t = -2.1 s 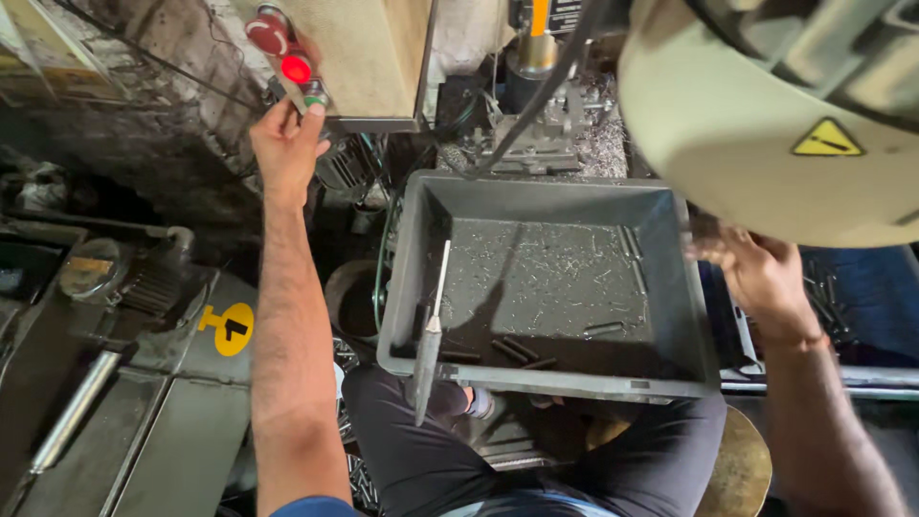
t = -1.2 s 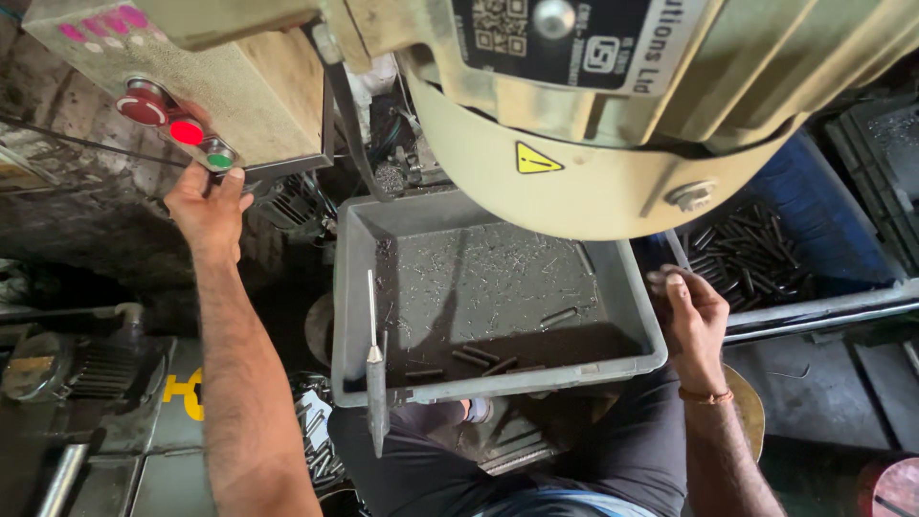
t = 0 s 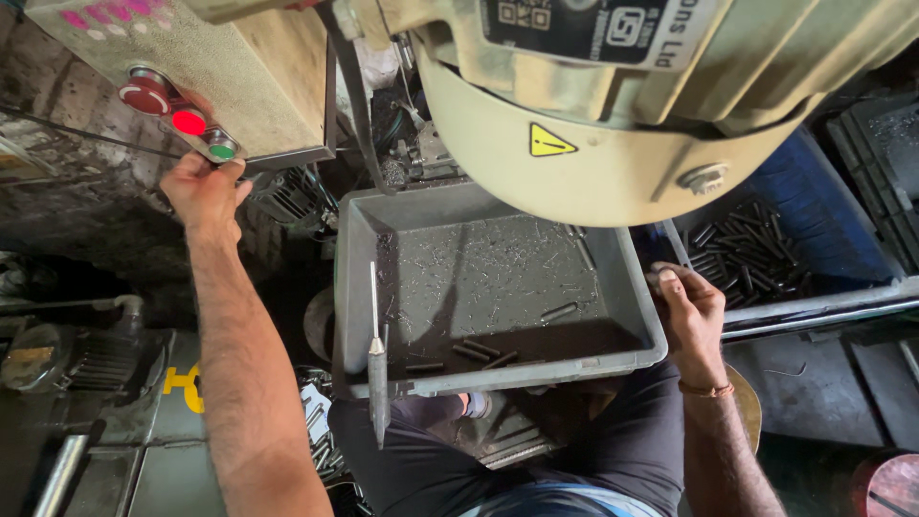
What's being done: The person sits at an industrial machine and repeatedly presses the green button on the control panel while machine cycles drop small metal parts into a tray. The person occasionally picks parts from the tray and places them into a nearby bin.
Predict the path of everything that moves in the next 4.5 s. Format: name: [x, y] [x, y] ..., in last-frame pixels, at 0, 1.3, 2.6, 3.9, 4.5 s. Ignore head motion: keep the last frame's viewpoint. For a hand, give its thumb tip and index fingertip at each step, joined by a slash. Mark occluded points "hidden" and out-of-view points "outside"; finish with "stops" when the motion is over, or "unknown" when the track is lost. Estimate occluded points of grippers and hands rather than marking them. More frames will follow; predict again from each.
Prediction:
right hand: [667, 274]/[657, 266] [662, 162]/[668, 141] [574, 36]/[577, 18] [509, 59]/[514, 34] [590, 238]/[585, 212]

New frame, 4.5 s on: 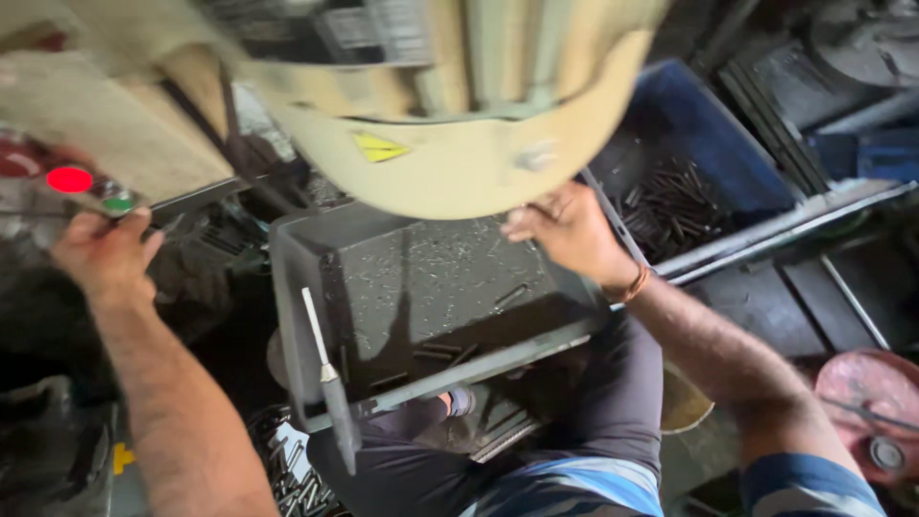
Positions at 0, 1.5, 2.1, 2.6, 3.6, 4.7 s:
small steel pin: [514, 220] [612, 256] [636, 252] [684, 190] hidden hidden
small steel pin: [501, 208] [501, 208] [501, 208] [501, 208] [496, 217] [403, 90]
left hand: [145, 206]/[125, 196] [140, 209]/[113, 199] [128, 214]/[128, 204] [137, 212]/[115, 197] [146, 197]/[133, 193] [146, 200]/[135, 197]
right hand: [521, 220]/[511, 196] [598, 258]/[616, 250] [623, 251]/[644, 247] [673, 204]/[708, 190] [493, 210]/[496, 205] [375, 100]/[376, 91]

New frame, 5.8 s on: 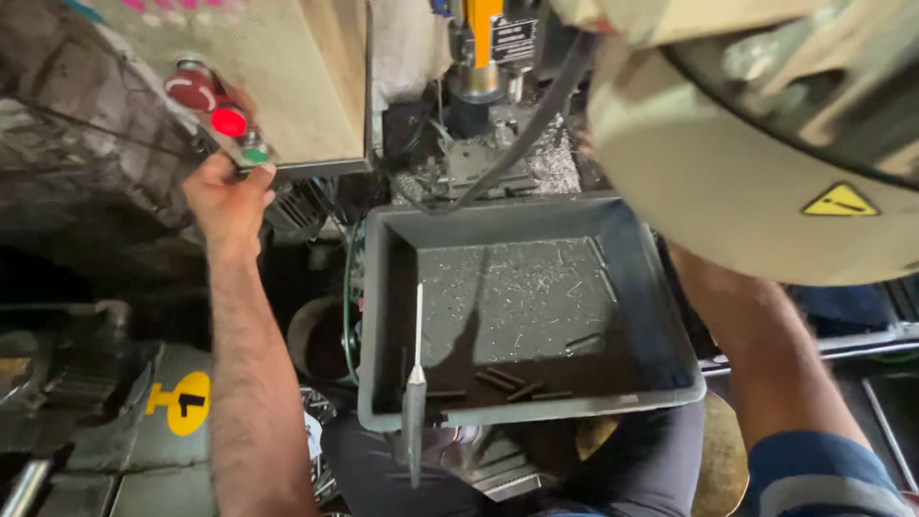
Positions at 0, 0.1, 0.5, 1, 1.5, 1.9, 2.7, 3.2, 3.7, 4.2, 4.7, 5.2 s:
left hand: [272, 160]/[263, 153] [271, 159]/[262, 151] [271, 156]/[262, 149] [271, 155]/[262, 146] [270, 160]/[259, 151] [269, 160]/[258, 147] [270, 160]/[260, 147] [273, 154]/[262, 141] [256, 150]/[247, 133] [260, 159]/[251, 138] [266, 167]/[255, 144] [270, 167]/[259, 144]
right hand: [580, 91]/[584, 82] [575, 95]/[579, 86] [576, 95]/[582, 87] [584, 86]/[592, 79] [574, 82]/[583, 75] [569, 86]/[580, 78] [569, 83]/[582, 76] [564, 76]/[577, 71] [656, 152]/[622, 129] [737, 263]/[710, 264] [709, 304]/[692, 303] [698, 310]/[684, 307]

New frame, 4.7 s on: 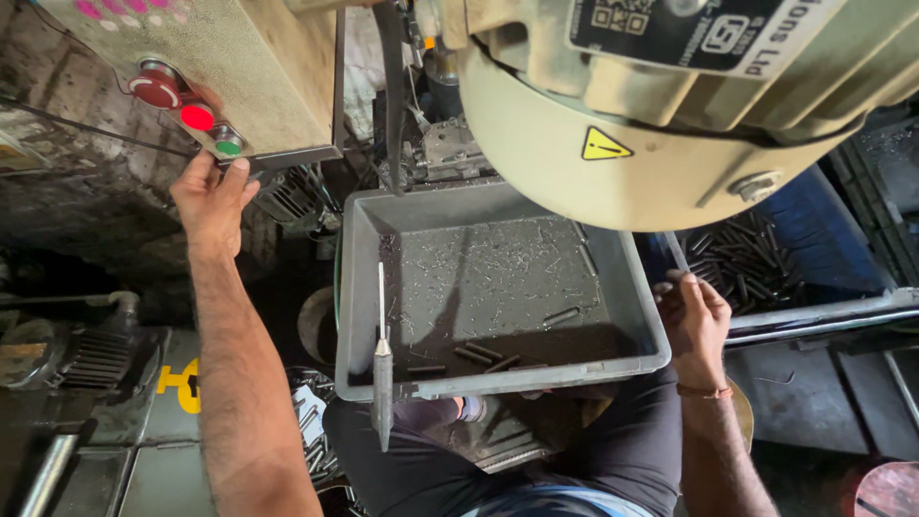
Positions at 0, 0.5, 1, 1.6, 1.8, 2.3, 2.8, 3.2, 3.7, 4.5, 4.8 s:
right hand: [689, 275]/[673, 275] [680, 282]/[667, 280] [674, 280]/[661, 278] [695, 254]/[681, 252] [680, 210]/[666, 205] [545, 92]/[550, 90] [521, 88]/[530, 86] [556, 103]/[562, 97] [568, 97]/[574, 90] [550, 97]/[558, 89] [552, 98]/[560, 87]

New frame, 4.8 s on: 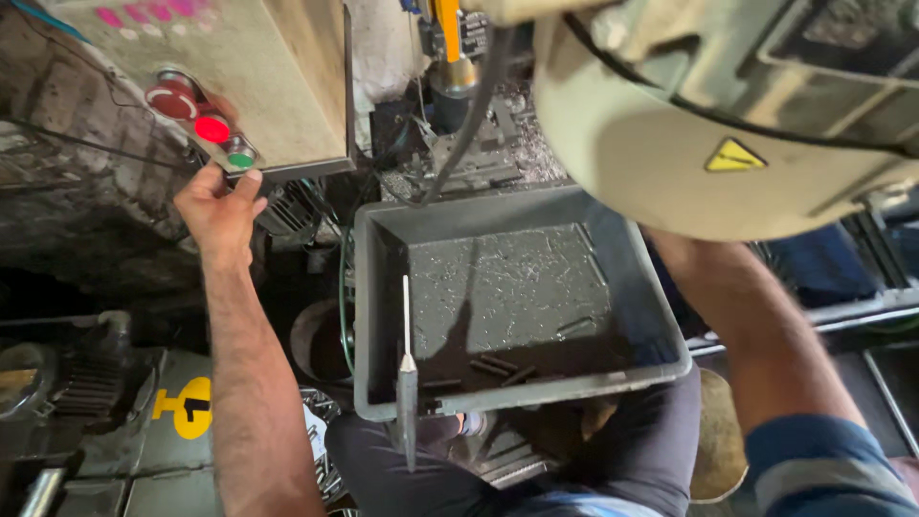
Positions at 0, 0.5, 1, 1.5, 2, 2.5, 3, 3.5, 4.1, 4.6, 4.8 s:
small steel pin: hidden hidden hidden hidden [402, 343] [490, 269] [516, 103] hidden hidden hidden hidden
right hand: [561, 111]/[567, 101] [499, 125]/[505, 113] [524, 94]/[533, 82] unknown

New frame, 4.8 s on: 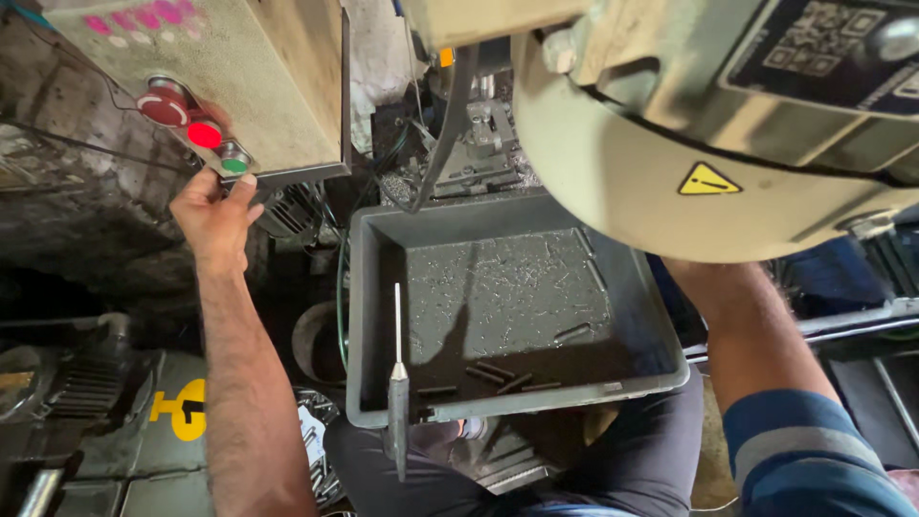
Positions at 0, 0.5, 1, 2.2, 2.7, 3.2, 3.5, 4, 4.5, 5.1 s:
left hand: [252, 175]/[243, 160] [251, 177]/[242, 160] [251, 175]/[243, 160] [252, 175]/[239, 155] [254, 174]/[242, 155] [253, 172]/[239, 151] [254, 172]/[241, 155] [253, 172]/[240, 153] [251, 166]/[232, 140] [239, 159]/[232, 145]
right hand: [581, 87]/[590, 81] [576, 91]/[588, 84] [572, 89]/[588, 79] [568, 90]/[590, 73] [561, 90]/[585, 70] [564, 88]/[587, 65] [547, 102]/[572, 76] [553, 89]/[580, 59] [531, 67]/[540, 103] [685, 185]/[636, 182]

